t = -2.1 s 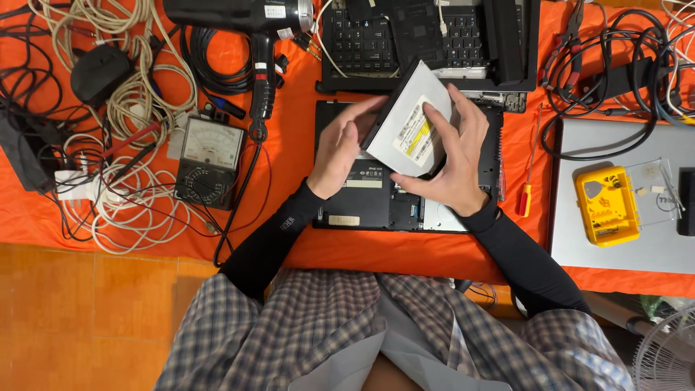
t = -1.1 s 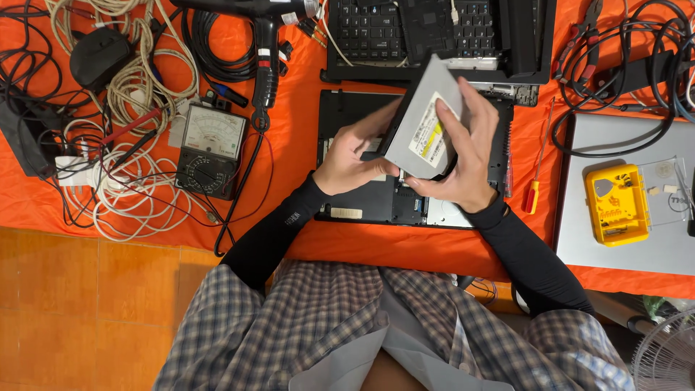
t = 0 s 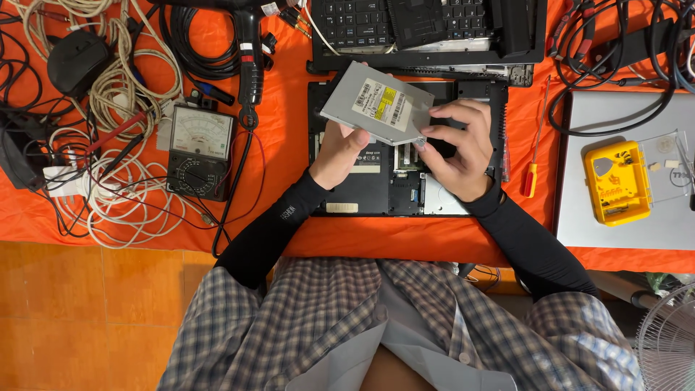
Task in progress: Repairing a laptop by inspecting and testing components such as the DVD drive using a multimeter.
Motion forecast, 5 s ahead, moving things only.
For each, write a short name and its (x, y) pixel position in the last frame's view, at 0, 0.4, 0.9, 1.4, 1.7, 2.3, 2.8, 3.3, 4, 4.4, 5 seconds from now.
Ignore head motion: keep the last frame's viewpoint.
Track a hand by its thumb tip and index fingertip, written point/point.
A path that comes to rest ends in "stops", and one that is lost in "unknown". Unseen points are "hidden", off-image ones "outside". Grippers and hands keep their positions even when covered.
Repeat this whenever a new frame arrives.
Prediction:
silver laptop DVD drive with yellow label: (377, 103) (377, 106) (377, 105) (392, 117) (398, 124) (407, 123) (412, 117) (400, 140) (397, 143) (394, 145) (391, 143)
left hand: (360, 137)/(366, 80) (362, 144)/(372, 95) (365, 149)/(374, 115) (391, 172)/(367, 68) (398, 184)/(374, 79) (399, 174)/(394, 103) (348, 131)/(388, 109) (360, 132)/(407, 128) (368, 146)/(404, 112) (361, 146)/(406, 123) (362, 144)/(403, 126)
right hand: (415, 139)/(431, 130) (416, 141)/(431, 137) (417, 137)/(436, 132) (407, 184)/(419, 98) (403, 184)/(404, 106) (405, 180)/(411, 109) (398, 175)/(422, 105) (391, 193)/(408, 132) (384, 195)/(408, 125) stops

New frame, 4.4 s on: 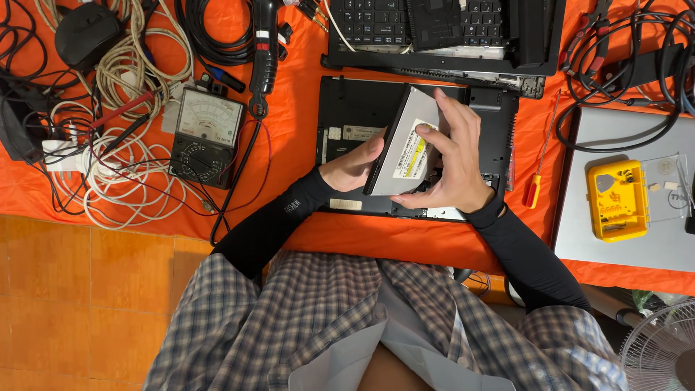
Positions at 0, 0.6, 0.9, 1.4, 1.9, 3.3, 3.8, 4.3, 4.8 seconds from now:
left hand: (373, 142)/(417, 124) (374, 141)/(414, 127) (374, 139)/(415, 129) (376, 137)/(415, 136) stops

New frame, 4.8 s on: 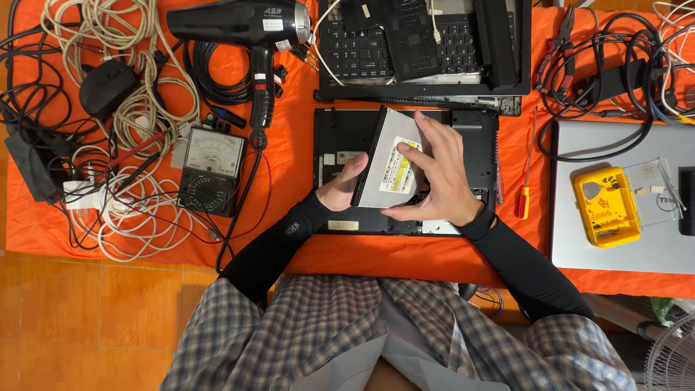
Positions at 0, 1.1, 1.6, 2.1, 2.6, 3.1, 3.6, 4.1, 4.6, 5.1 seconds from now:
silver laptop DVD drive with yellow label: (389, 160) (389, 171) (389, 178) (390, 185) (403, 148) (402, 118) (404, 115) (399, 104) stops
left hand: (359, 153)/(402, 158) (363, 180)/(402, 155) (362, 191)/(407, 158) (362, 205)/(420, 152) (373, 160)/(390, 140) (370, 132)/(381, 122) (371, 148)/(380, 114) (373, 150)/(382, 120) (347, 124)/(372, 122) (354, 131)/(377, 119)
right hand: (382, 211)/(402, 147) (381, 208)/(402, 155) (380, 210)/(402, 172) (382, 209)/(403, 185) (386, 188)/(415, 157) (390, 180)/(457, 121) (399, 159)/(450, 105) (403, 172)/(448, 104) (405, 157)/(453, 104) (412, 155)/(455, 106)

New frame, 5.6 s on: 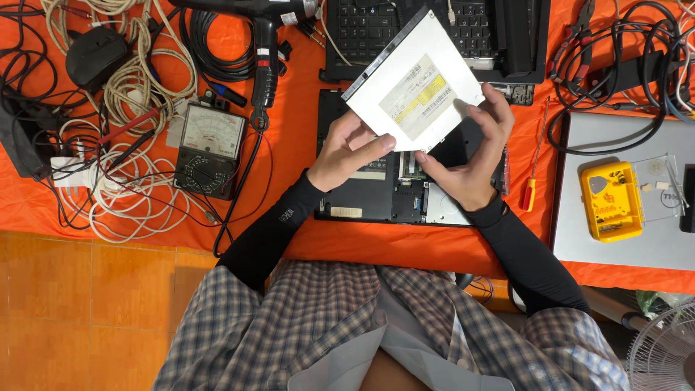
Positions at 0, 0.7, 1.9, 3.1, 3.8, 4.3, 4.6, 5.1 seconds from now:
silver laptop DVD drive with yellow label: (415, 85) (419, 83) (421, 88) (430, 120) (434, 118) (415, 87) (398, 58) (396, 63)
long screwdriver with yellow and red handle: (532, 176) (532, 176) (532, 176) (532, 176) (532, 176) (532, 176) (537, 170) (544, 161)
left hand: (386, 143)/(394, 113) (389, 148)/(396, 110) (385, 139)/(392, 110) (397, 128)/(407, 103) (396, 123)/(407, 97) (375, 98)/(384, 70) (362, 86)/(367, 52) (363, 88)/(366, 52)
right hand: (417, 152)/(473, 106) (416, 152)/(476, 111) (474, 120)/(464, 119) (492, 110)/(472, 109) (490, 111)/(473, 105) (484, 108)/(470, 90) (511, 124)/(518, 104) (533, 184)/(556, 182)

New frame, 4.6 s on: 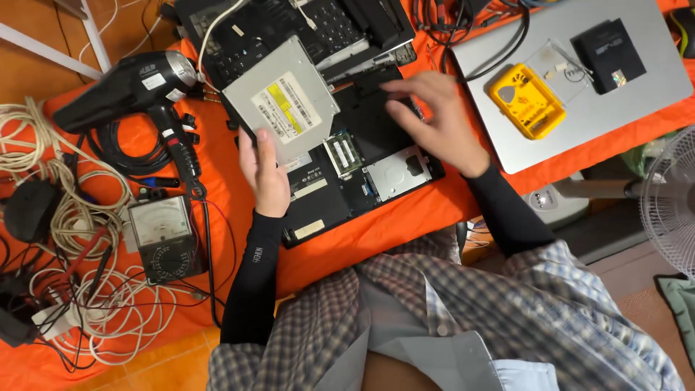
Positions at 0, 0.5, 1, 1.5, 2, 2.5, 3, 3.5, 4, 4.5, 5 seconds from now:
silver laptop DVD drive with yellow label: (281, 102) (284, 107) (274, 113) (277, 119) (278, 122) (276, 125) (281, 121) (294, 122) (285, 126) (284, 132) (282, 132)
long screwdriver with yellow and red handle: (454, 127) (453, 120) (508, 140) (680, 184) (644, 172) (640, 170) (643, 165) (612, 111) (510, 81) (421, 93) (417, 96)
left hand: (262, 137)/(257, 109) (264, 138)/(257, 110) (259, 144)/(247, 115) (263, 147)/(251, 118) (262, 150)/(251, 120) (260, 152)/(251, 120) (265, 150)/(254, 120) (270, 149)/(268, 127) (264, 146)/(258, 121) (258, 150)/(253, 125) (253, 147)/(248, 125)
right hand: (393, 108)/(389, 90) (453, 143)/(469, 132) (533, 147)/(539, 140) outside (690, 192)/(679, 180) (685, 188)/(672, 177) (691, 183)/(677, 173) (665, 141)/(625, 129) (564, 84)/(531, 80) (464, 72)/(449, 76) (459, 71)/(445, 79)

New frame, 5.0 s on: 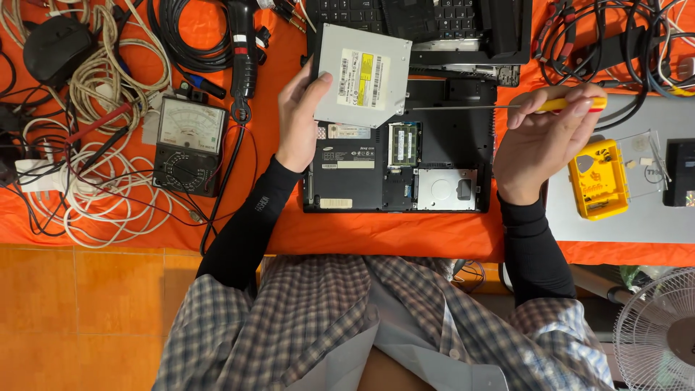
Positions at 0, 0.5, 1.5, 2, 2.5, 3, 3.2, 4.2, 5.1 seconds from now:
long screwdriver with yellow and red handle: (519, 106) (514, 107) (508, 111) (507, 113) (506, 115) (505, 117) (504, 117) (497, 122) (441, 82)
right hand: (591, 105)/(566, 104) (581, 104)/(556, 104) (577, 107)/(551, 112) (575, 110)/(550, 115) (573, 113)/(548, 117) (569, 114)/(547, 119) (566, 115)/(544, 120) (550, 121)/(538, 122) (435, 78)/(459, 12)

